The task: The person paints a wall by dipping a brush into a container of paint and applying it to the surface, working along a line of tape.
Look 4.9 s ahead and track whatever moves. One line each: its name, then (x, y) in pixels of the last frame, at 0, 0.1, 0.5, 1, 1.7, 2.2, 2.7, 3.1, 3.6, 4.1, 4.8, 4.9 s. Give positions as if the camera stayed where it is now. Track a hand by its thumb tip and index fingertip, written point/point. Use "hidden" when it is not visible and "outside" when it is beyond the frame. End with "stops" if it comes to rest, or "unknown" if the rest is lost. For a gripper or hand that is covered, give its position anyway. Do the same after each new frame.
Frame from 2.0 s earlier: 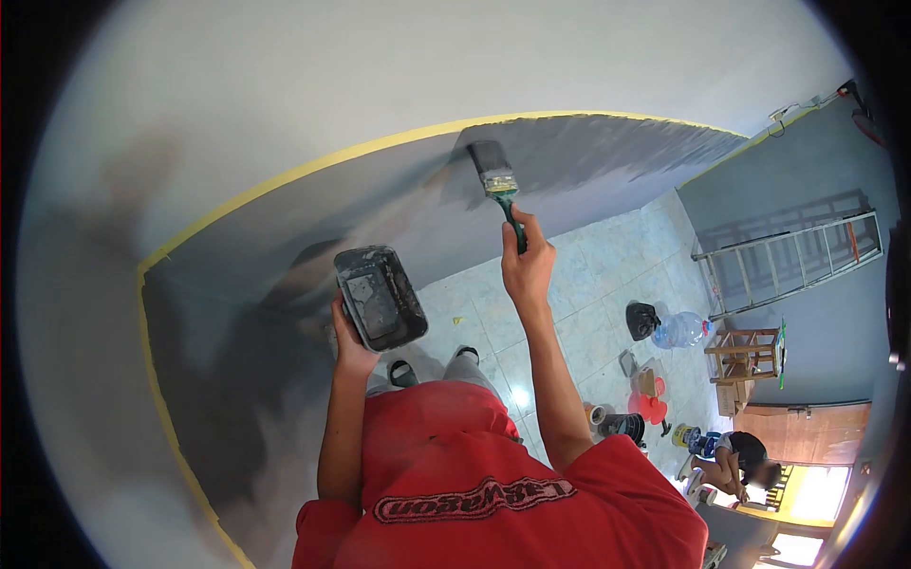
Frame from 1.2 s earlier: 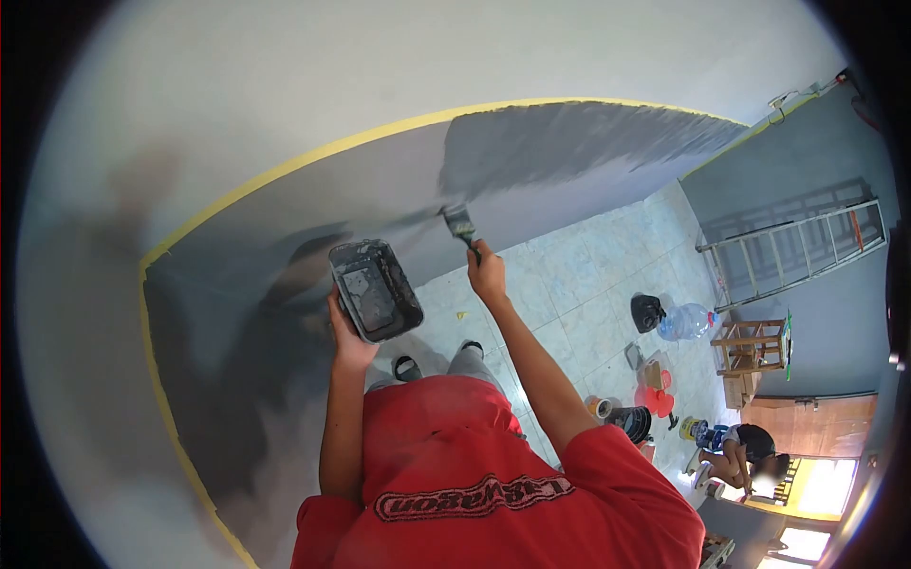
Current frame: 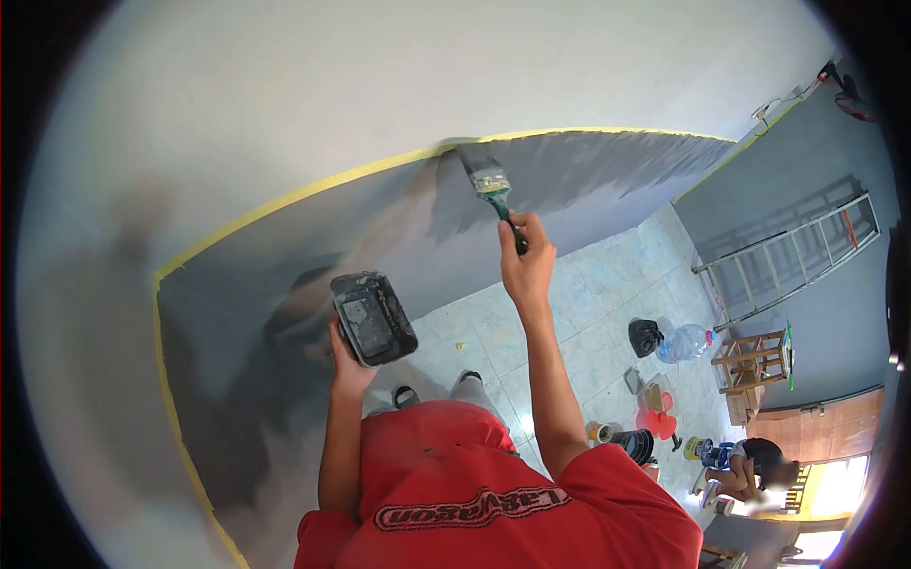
green-handled paintbrush: (494, 191) (472, 194) (457, 225) (446, 279) (438, 304) (437, 357) (419, 338) (401, 354) stops
black rectangular paint container: (374, 319) (375, 322) (364, 328) (373, 326) (368, 326) (343, 330) (343, 328) (357, 330) (358, 329) (360, 329) (363, 333) (366, 333)
left hand: (334, 315)/(364, 300) (335, 318)/(365, 305) (323, 330)/(351, 313) (336, 325)/(363, 312) (332, 327)/(358, 314) (297, 338)/(321, 312) (304, 332)/(326, 317) (323, 330)/(342, 318) (326, 332)/(341, 315) (325, 332)/(343, 315) (329, 331)/(349, 317) (331, 331)/(350, 318)
right hand: (504, 227)/(510, 225) (485, 226)/(491, 220) (470, 252)/(477, 251) (452, 285)/(458, 283) (441, 306)/(448, 303) (454, 367)/(459, 372) (449, 355)/(447, 345) (432, 367)/(432, 356) stops

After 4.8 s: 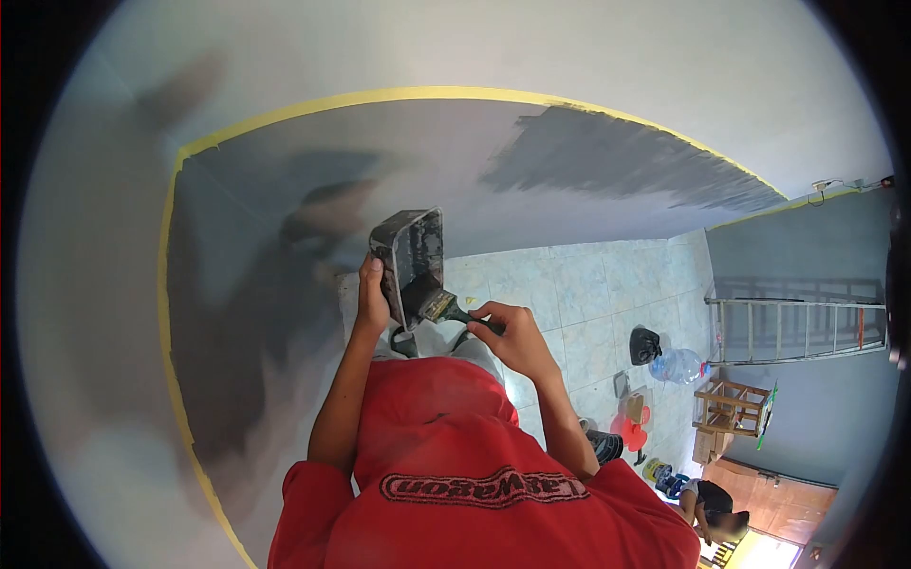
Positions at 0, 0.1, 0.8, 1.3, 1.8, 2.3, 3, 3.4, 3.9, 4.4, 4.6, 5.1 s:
green-handled paintbrush: (444, 306) (444, 306) (444, 307) (452, 303) (487, 248) (547, 165) (547, 155) (550, 155) (544, 165) (496, 193) (534, 165) (492, 215)
black rectangular paint container: (408, 267) (413, 269) (411, 268) (412, 262) (396, 242) stops
left hand: (372, 257)/(394, 246) (375, 258)/(397, 248) (374, 257)/(394, 248) (374, 251)/(398, 243) (349, 244)/(382, 222) (346, 244)/(377, 223) (350, 244)/(379, 224) (343, 246)/(371, 226) (342, 244)/(372, 225) (350, 242)/(378, 225) stops
right hand: (473, 326)/(476, 317) (474, 326)/(477, 317) (472, 326)/(474, 314) (479, 324)/(483, 316) (508, 289)/(511, 281) (547, 211)/(555, 203) (546, 198)/(553, 194) (547, 199)/(553, 197) (544, 208)/(549, 206) (505, 221)/(511, 222) (541, 205)/(547, 209) (498, 233)/(505, 234)

